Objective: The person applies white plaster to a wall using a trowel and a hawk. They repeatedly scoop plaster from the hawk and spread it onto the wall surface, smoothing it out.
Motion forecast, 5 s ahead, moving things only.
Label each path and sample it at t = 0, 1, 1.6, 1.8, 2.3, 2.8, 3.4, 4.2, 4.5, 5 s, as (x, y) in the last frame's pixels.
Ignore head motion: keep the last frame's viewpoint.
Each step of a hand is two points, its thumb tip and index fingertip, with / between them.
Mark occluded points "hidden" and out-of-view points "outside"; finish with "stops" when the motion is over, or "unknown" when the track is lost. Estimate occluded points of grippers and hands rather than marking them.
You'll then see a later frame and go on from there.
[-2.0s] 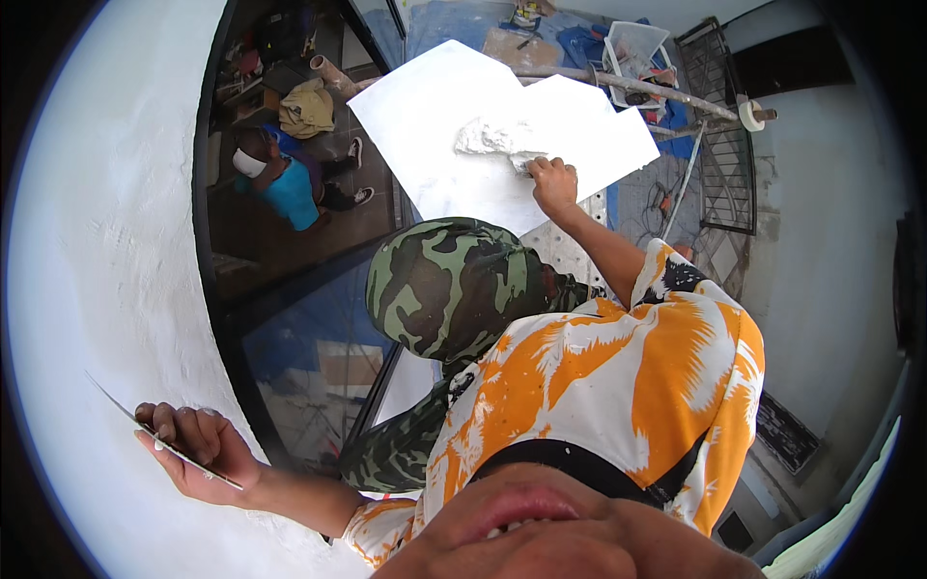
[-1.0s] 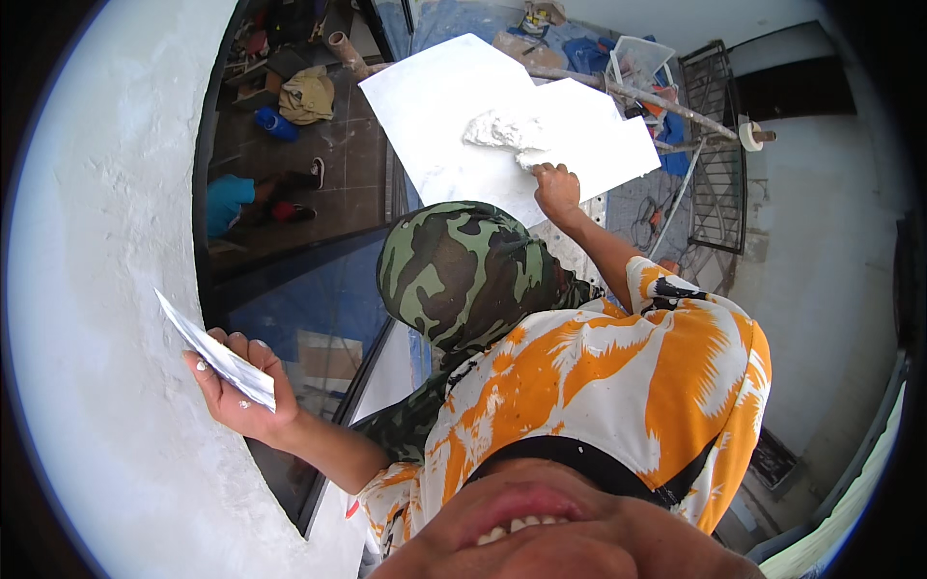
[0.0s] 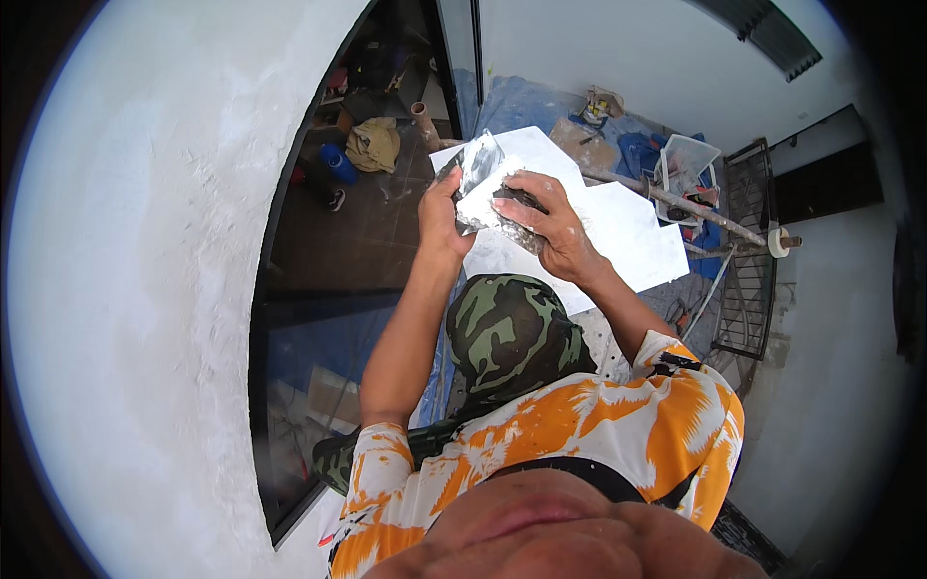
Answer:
flat metal plastering blade: (474, 171) (453, 187) (452, 169) (486, 175) (475, 173) (468, 174) (488, 181) (370, 210) (364, 212) (342, 228)
flat metal plastering blade: (504, 211) (535, 190) (549, 174) (582, 159) (577, 160) (551, 178) (518, 169) (480, 169) (449, 204) (434, 214)
left hand: (455, 171)/(471, 159) (420, 180)/(429, 169) (419, 165)/(427, 150) (450, 172)/(463, 162) (447, 169)/(452, 152) (436, 167)/(450, 155) (467, 220)/(490, 191) (331, 214)/(337, 198) (327, 215)/(330, 201) (304, 236)/(308, 219)
right hand: (518, 225)/(495, 207) (553, 195)/(531, 172) (555, 181)/(543, 174) (597, 178)/(574, 155) (586, 156)/(582, 148) (566, 188)/(555, 171) (517, 157)/(496, 153) (509, 174)/(464, 171) (488, 191)/(440, 202) (463, 204)/(432, 214)

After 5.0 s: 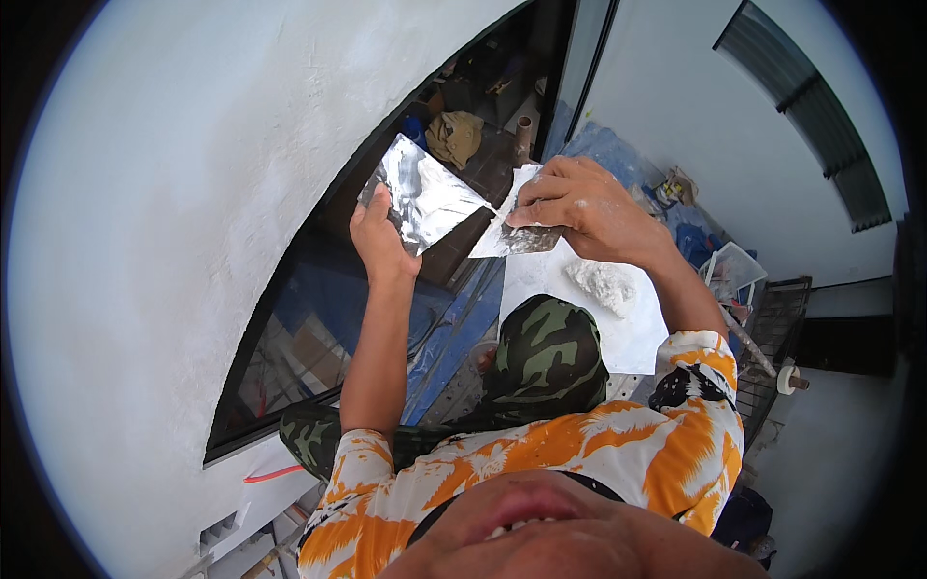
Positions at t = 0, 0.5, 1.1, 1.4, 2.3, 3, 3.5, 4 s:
flat metal plastering blade: (420, 194) (162, 349) (131, 417) (139, 437) (143, 426) (139, 418) (142, 423) (148, 427)
flat metal plastering blade: (517, 220) (567, 15) hidden hidden (395, 49) outside outside outside
left hand: (382, 185)/(391, 172) (154, 326)/(174, 288) (104, 387)/(118, 387) (109, 408)/(120, 417) (118, 397)/(132, 407) (119, 388)/(129, 395) stops
right hand: (546, 223)/(517, 219) (567, 15)/(563, 13) (511, 8)/outside unknown

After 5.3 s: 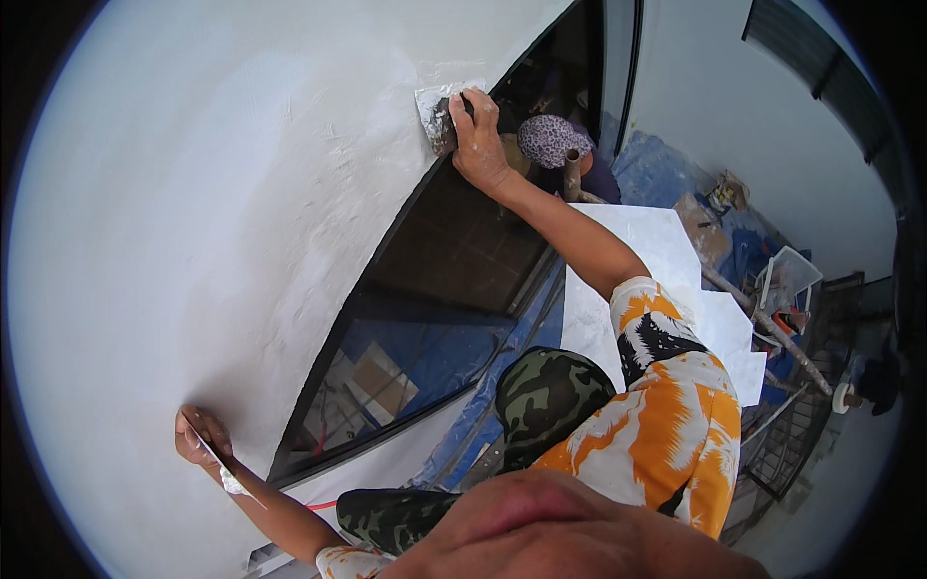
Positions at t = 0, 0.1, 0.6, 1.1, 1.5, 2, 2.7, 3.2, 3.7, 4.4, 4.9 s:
flat metal plastering blade: (219, 463) (219, 461) (216, 449) (386, 312) (405, 314) (406, 315) (392, 319) (216, 447) hidden hidden hidden
flat metal plastering blade: (446, 116) (445, 148) (390, 163) (419, 357) (508, 285) (492, 270) (468, 341) (576, 37) (558, 26) (520, 35) (521, 45)
left hand: (182, 431)/(197, 433) (183, 427)/(198, 429) (180, 413)/(198, 416) (356, 319)/(367, 294) (369, 326)/(375, 302) (362, 324)/(364, 300) (354, 316)/(359, 298) (179, 401)/(189, 380) unknown
right hand: (468, 128)/(456, 96) (470, 148)/(457, 119) (424, 176)/(400, 141) (443, 360)/(394, 369) (504, 308)/(488, 266) (520, 266)/(501, 252) (505, 333)/(461, 336) (574, 56)/(574, 43) (554, 35)/(555, 19) (527, 46)/(526, 25) (535, 31)/(532, 17)

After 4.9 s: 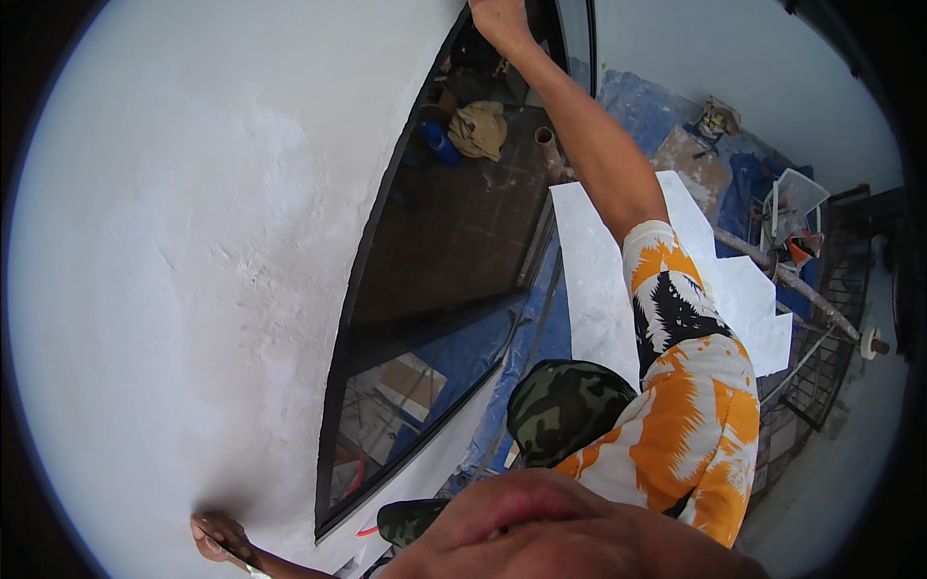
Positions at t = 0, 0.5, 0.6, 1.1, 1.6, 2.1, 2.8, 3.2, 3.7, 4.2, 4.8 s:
flat metal plastering blade: (467, 19) (472, 35) (477, 18) (475, 24) (474, 30) (439, 85) (389, 185) (437, 121) (447, 103) (385, 37) (473, 1)
right hand: outside (471, 68)/(462, 32) (476, 35)/outside outside (473, 53)/(461, 13) outside (402, 196)/(384, 162) (450, 139)/(436, 101) (449, 127)/(436, 86) (421, 76)/(393, 30) (475, 11)/outside

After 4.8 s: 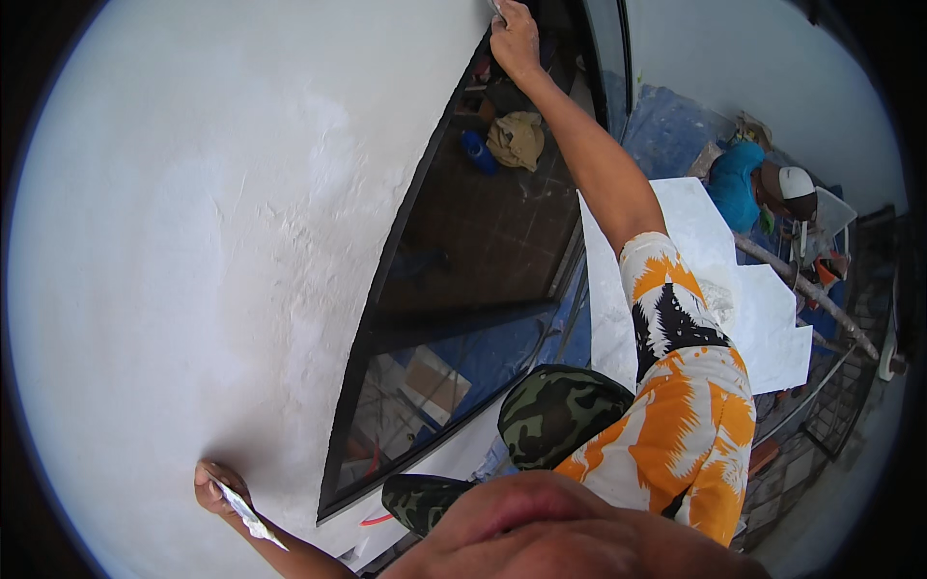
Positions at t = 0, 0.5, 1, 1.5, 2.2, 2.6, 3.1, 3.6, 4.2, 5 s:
flat metal plastering blade: (246, 514) (249, 507) (251, 503) (254, 504) (249, 503) (252, 502) (250, 502) (253, 506) (254, 507) (351, 330)
flat metal plastering blade: (495, 9) (428, 175) (464, 105) (464, 109) (463, 97) (407, 245) (528, 58) (470, 59) (485, 38) (390, 374)
left hand: (208, 488)/(221, 481) (206, 482)/(212, 467) (212, 481)/(214, 469) (217, 486)/(215, 460) (212, 485)/(214, 461) (209, 479)/(210, 457) (211, 476)/(215, 466) (216, 481)/(218, 470) (217, 486)/(221, 476) (342, 352)/(349, 328)
right hand: (497, 18)/outside (436, 194)/(419, 158) (464, 148)/(462, 101) (470, 154)/(463, 104) (472, 138)/(465, 90) (430, 258)/(410, 225) (518, 63)/(523, 51) (480, 76)/(478, 41) (495, 66)/(484, 31) (408, 377)/(359, 382)

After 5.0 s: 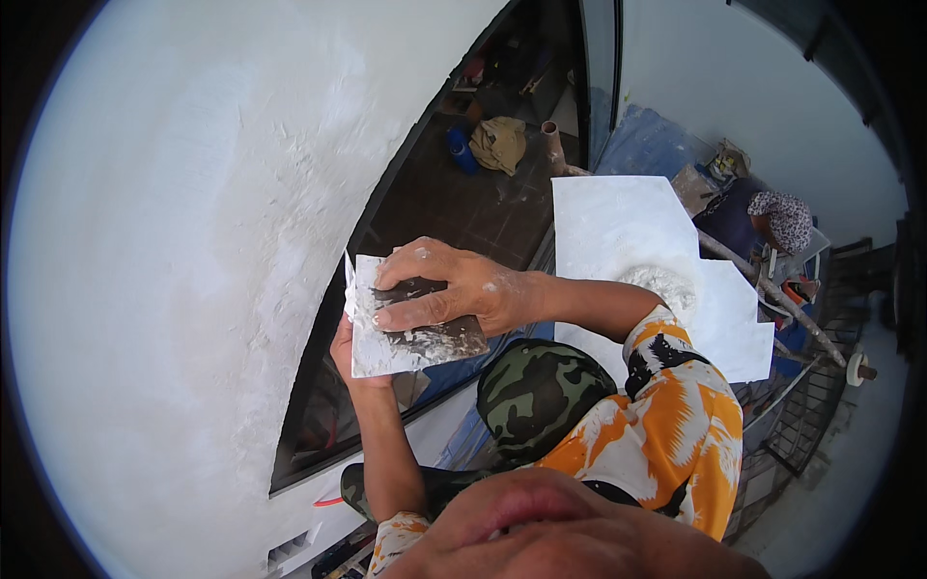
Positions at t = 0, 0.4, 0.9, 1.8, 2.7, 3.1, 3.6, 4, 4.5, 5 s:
flat metal plastering blade: (349, 289) (326, 357) (345, 398) (363, 392) (365, 394) (380, 396) (370, 388) (373, 400) (363, 387) (349, 336)
flat metal plastering blade: (410, 317) (511, 89) (529, 19) (441, 126) (514, 10) (439, 73) (488, 158) (493, 91) (465, 232) (477, 273)
left hand: (338, 311)/(348, 288) (310, 340)/(318, 322) (318, 381)/(331, 378) (337, 374)/(350, 372) (343, 380)/(352, 372) (358, 389)/(369, 377) (347, 377)/(356, 363) (348, 388)/(357, 373) (341, 367)/(357, 353) (340, 318)/(354, 303)
right hand: (422, 326)/(384, 319) (508, 96)/(503, 90) (517, 21)/(520, 15) (429, 149)/(423, 144) (508, 39)/(517, 19) (440, 113)/(448, 70) (497, 159)/(489, 154) (494, 87)/(486, 84) (469, 229)/(460, 224) (472, 270)/(485, 238)

